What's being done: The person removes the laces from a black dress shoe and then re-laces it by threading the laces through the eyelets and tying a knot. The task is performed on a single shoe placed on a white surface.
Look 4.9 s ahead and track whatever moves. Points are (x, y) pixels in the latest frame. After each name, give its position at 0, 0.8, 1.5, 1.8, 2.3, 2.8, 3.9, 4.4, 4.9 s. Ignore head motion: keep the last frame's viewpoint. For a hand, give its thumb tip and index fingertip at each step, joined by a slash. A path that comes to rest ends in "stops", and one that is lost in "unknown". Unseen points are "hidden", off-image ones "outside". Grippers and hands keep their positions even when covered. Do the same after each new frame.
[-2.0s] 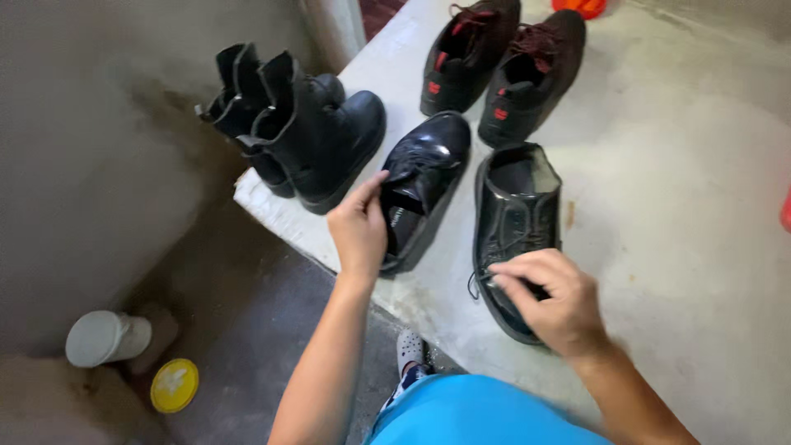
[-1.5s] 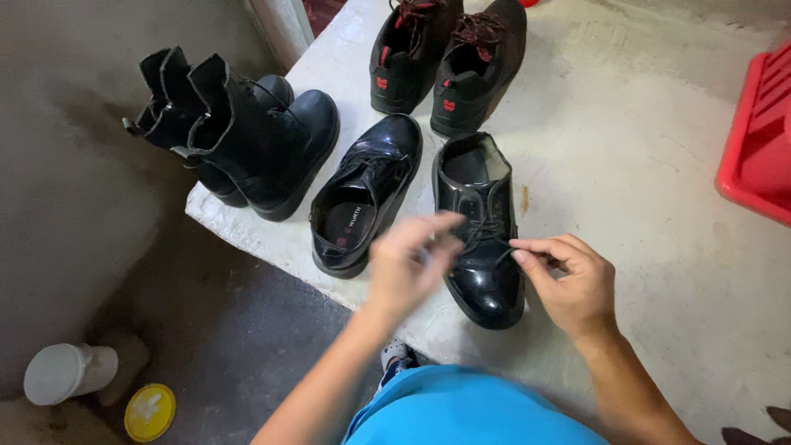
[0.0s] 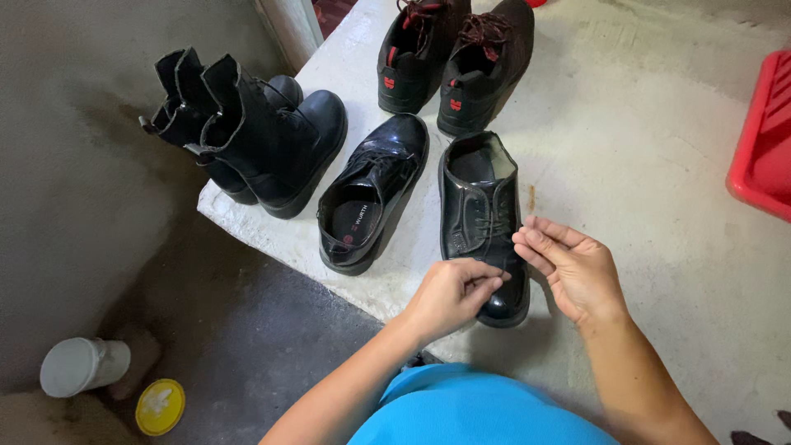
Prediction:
black shoelace: (501, 241) (505, 237) (507, 244) (509, 244) (504, 232) (505, 225) (473, 209) (485, 200) (475, 194)
left hand: (495, 285)/(503, 276) (486, 219)/(489, 192) (492, 217)/(492, 188) (493, 218)/(488, 192) (490, 223)/(501, 216) (494, 218)/(496, 206) (435, 171)/(435, 171) (492, 205)/(483, 198) (463, 165)/(465, 175)
right hand: (535, 233)/(530, 223) (517, 224)/(518, 223) (513, 222)/(518, 224) (517, 221)/(523, 223) (514, 221)/(522, 229) (511, 219)/(516, 221) (494, 218)/(500, 201) (488, 176)/(487, 168) (504, 213)/(497, 175)

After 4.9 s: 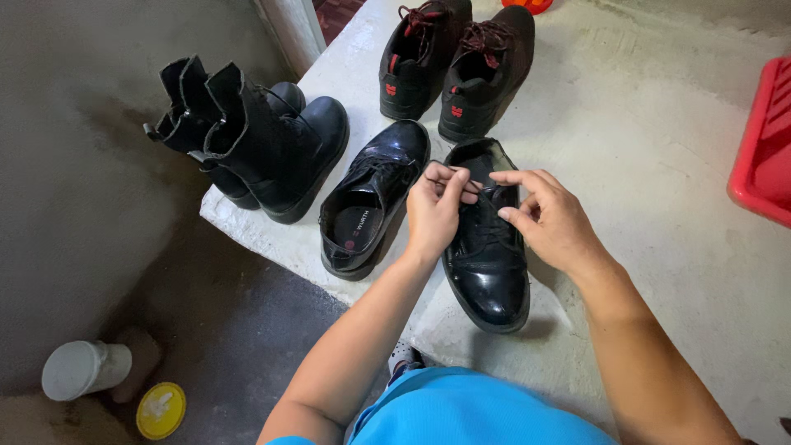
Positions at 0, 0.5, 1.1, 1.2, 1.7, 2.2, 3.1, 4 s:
black shoelace: (476, 198) (475, 196) (476, 205) (476, 205) (481, 211) (495, 219) (490, 223) (491, 229)
left hand: (464, 168)/(465, 179) (462, 192)/(450, 182) (454, 221)/(445, 210) (455, 223)/(444, 212) (455, 230)/(407, 182) (477, 200)/(487, 171) (479, 221)/(476, 215) (482, 233)/(478, 224)
right hand: (504, 216)/(497, 178) (531, 205)/(523, 184) (523, 214)/(518, 199) (522, 216)/(517, 200) (514, 228)/(514, 213) (489, 244)/(522, 193) (494, 249)/(509, 198) (508, 239)/(516, 194)

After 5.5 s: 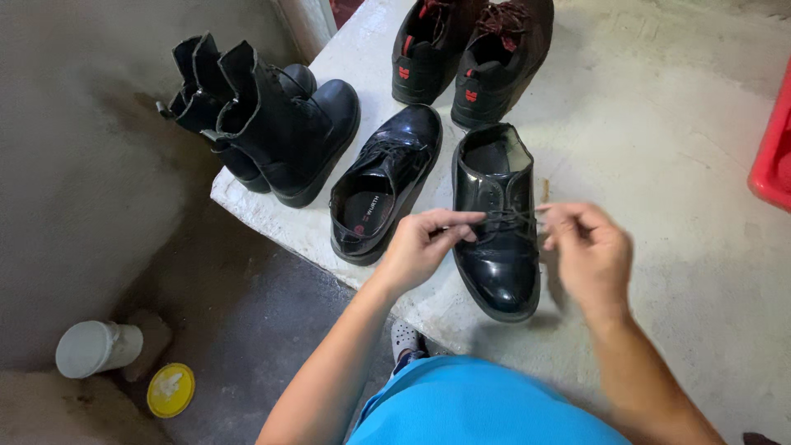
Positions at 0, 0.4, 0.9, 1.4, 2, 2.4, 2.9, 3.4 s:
black shoelace: (507, 219) (512, 219) (490, 227) (493, 223) (494, 226) (494, 225) (493, 221) (494, 213)
left hand: (464, 230)/(477, 218) (449, 229)/(457, 218) (470, 199)/(472, 193) (478, 203)/(477, 196) (478, 206)/(476, 201) (479, 209)/(480, 204) (472, 215)/(490, 172) (487, 216)/(478, 198)
right hand: (555, 211)/(545, 211) (574, 208)/(561, 209) (506, 250)/(500, 226) (494, 256)/(506, 195) (493, 257)/(504, 199) (497, 253)/(503, 200) (503, 249)/(498, 200) (500, 199)/(492, 185)

